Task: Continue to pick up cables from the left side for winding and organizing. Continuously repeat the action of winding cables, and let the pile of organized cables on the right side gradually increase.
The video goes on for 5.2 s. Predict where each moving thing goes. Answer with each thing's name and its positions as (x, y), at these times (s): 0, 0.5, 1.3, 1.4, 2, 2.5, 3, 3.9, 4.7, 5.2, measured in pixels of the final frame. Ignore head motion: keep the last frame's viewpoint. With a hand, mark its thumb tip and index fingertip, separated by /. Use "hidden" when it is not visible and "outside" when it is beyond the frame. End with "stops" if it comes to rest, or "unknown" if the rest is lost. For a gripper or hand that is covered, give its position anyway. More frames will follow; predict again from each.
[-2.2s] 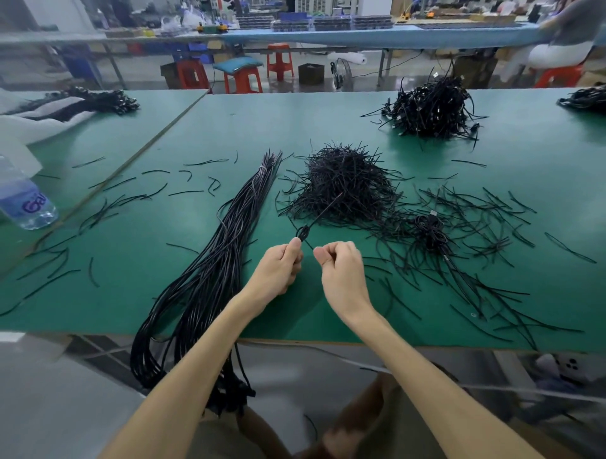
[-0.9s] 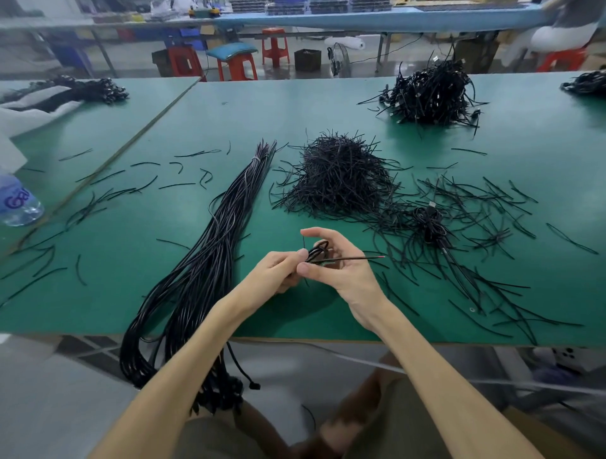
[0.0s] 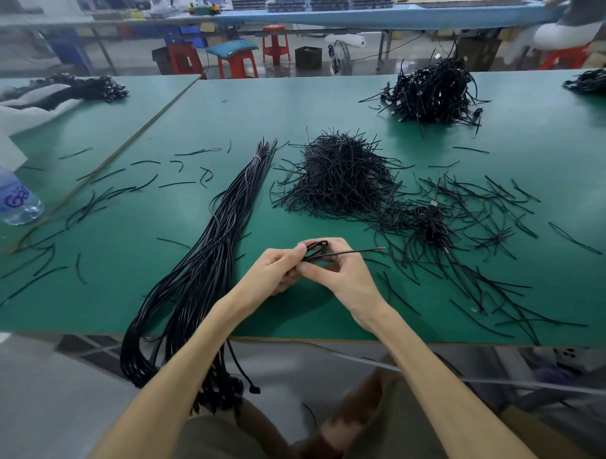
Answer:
black USB cable: (313, 251) (308, 252) (303, 249) (304, 248) (321, 244) (319, 249) (314, 244) (308, 250) (421, 231) (421, 233)
left hand: (305, 243)/(298, 275) (297, 241)/(287, 269) (287, 236)/(301, 248) (291, 243)/(305, 241) (311, 241)/(304, 255) (313, 237)/(329, 228) (328, 239)/(305, 257) (315, 246)/(306, 260) (240, 234)/(227, 229) (229, 222)/(221, 229)
right hand: (296, 266)/(300, 244) (304, 264)/(308, 263) (316, 250)/(314, 272) (315, 251)/(312, 272) (312, 258)/(307, 271) (325, 252)/(323, 269) (318, 252)/(310, 266) (308, 254)/(312, 263) (428, 225)/(428, 226) (430, 221)/(442, 206)

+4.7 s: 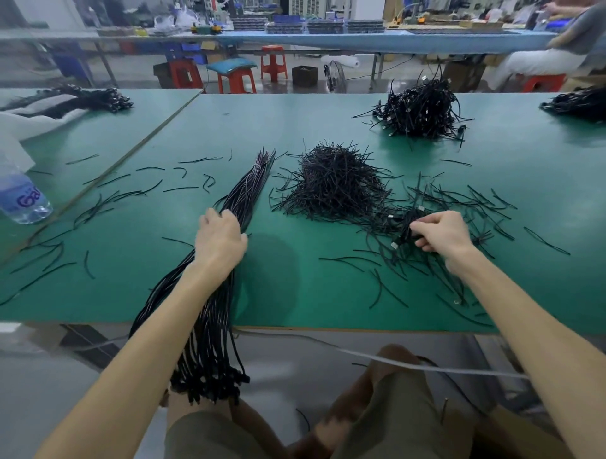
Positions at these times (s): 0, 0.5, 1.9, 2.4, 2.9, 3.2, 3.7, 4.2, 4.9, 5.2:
black USB cable: hidden hidden (241, 271) (240, 276) (235, 266) (254, 273) (326, 217) (322, 222) (307, 237) (311, 235)
left hand: (242, 234)/(230, 229) (232, 222)/(224, 228) (231, 241)/(233, 224) (218, 243)/(230, 223) (213, 244)/(226, 226) (215, 243)/(227, 227) (283, 227)/(291, 238) (292, 225)/(299, 240) (314, 238)/(313, 252) (264, 206)/(285, 215)
right hand: (414, 227)/(414, 228) (415, 223)/(426, 209) (238, 262)/(246, 272) (246, 262)/(252, 260) (238, 259)/(246, 260) (251, 272)/(256, 277) (327, 216)/(326, 213) (332, 257)/(320, 257) (314, 247)/(309, 243) (329, 240)/(324, 259)

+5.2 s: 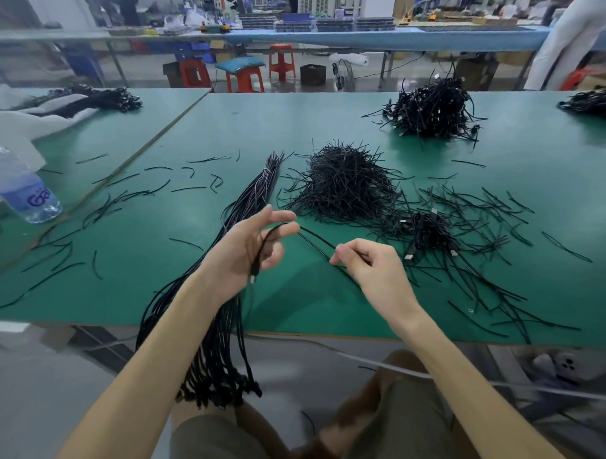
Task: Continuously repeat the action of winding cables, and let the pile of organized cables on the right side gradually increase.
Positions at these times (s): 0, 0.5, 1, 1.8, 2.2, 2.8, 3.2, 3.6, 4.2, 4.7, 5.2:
black USB cable: (320, 238) (289, 268) (328, 260) (324, 256) (297, 244) (286, 226) (327, 262) (308, 247) (304, 255) (308, 260) (315, 260)
left hand: (272, 208)/(294, 217) (246, 204)/(257, 218) (323, 267)/(335, 279) (322, 260)/(341, 270) (287, 213)/(308, 213) (256, 199)/(256, 215) (328, 268)/(324, 300) (291, 224)/(329, 228) (285, 225)/(290, 238) (305, 241)/(312, 266) (318, 261)/(333, 263)
right hand: (339, 244)/(333, 264) (315, 284)/(317, 302) (331, 231)/(339, 274) (335, 216)/(344, 270) (307, 258)/(334, 302) (357, 232)/(386, 264) (350, 213)/(374, 256) (311, 244)/(325, 295) (298, 285)/(335, 304) (297, 299)/(308, 256) (317, 282)/(311, 249)

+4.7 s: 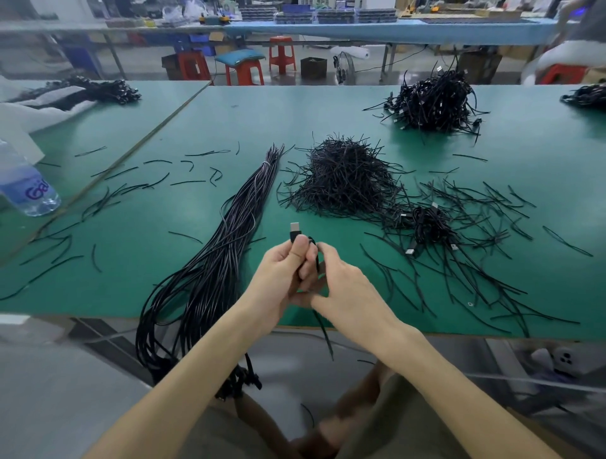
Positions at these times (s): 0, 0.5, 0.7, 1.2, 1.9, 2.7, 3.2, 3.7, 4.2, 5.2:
black USB cable: (308, 254) (315, 254) (321, 254) (312, 262) (316, 266) (313, 251) (303, 241) (301, 242) (304, 243) (300, 255)
black twist tie: hidden hidden hidden hidden hidden hidden (365, 258) (321, 244) (292, 244) hidden
left hand: (305, 234)/(312, 260) (318, 255)/(334, 257) (317, 256)/(325, 257) (318, 265)/(315, 259) (305, 268)/(300, 279) (305, 250)/(299, 273) (294, 243)/(295, 264) (293, 245)/(295, 265) (295, 246)/(295, 271) (291, 250)/(285, 273)
right hand: (297, 293)/(308, 250) (317, 275)/(311, 242) (315, 273)/(316, 246) (334, 270)/(320, 266) (345, 279)/(320, 270) (333, 262)/(336, 234) (369, 254)/(375, 259) (323, 245)/(329, 250) (303, 245)/(309, 251) (289, 271)/(289, 243)

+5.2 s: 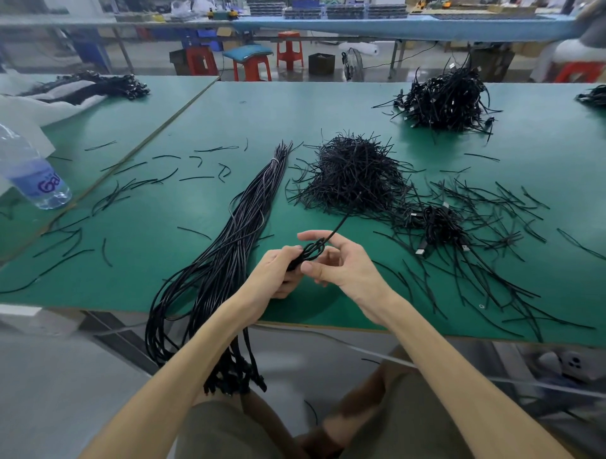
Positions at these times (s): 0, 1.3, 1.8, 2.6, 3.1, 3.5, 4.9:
black USB cable: (310, 252) (312, 242) (329, 249) (320, 254) (311, 264) (328, 254) (418, 214)
left hand: (300, 247)/(294, 270) (294, 238)/(305, 227) (331, 246)/(338, 227) (302, 263)/(329, 243) (323, 240)/(317, 265) (315, 242)/(330, 264) (311, 231)/(314, 237)
right hand: (298, 268)/(298, 240) (325, 244)/(329, 254) (331, 255)/(333, 261) (335, 256)/(334, 263) (341, 262)/(335, 265) (355, 265)/(344, 258) (393, 214)/(398, 210)

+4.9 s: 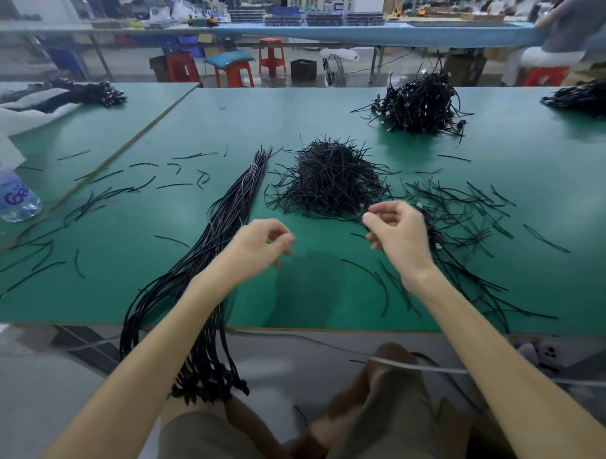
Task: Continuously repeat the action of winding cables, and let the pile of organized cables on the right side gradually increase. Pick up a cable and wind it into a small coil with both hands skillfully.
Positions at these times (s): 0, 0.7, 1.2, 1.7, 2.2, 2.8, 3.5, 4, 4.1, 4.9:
black USB cable: hidden hidden (266, 244) (324, 237) (311, 251) (290, 250) (307, 263) (307, 257) (309, 254) (306, 258)
left hand: (287, 236)/(291, 242) (224, 233)/(208, 237) (284, 263)/(274, 271) (262, 250)/(260, 274) (275, 251)/(269, 276) (238, 208)/(257, 213) (307, 245)/(336, 254) (302, 242)/(299, 280) (315, 256)/(327, 280) (311, 257)/(322, 293)
right hand: (367, 216)/(371, 212) (369, 241)/(372, 226) (282, 270)/(270, 247) (367, 237)/(354, 225) (332, 251)/(319, 261) (312, 272)/(315, 294) (316, 231)/(330, 276) (331, 211)/(362, 250) (318, 213)/(348, 252) (307, 225)/(328, 265)

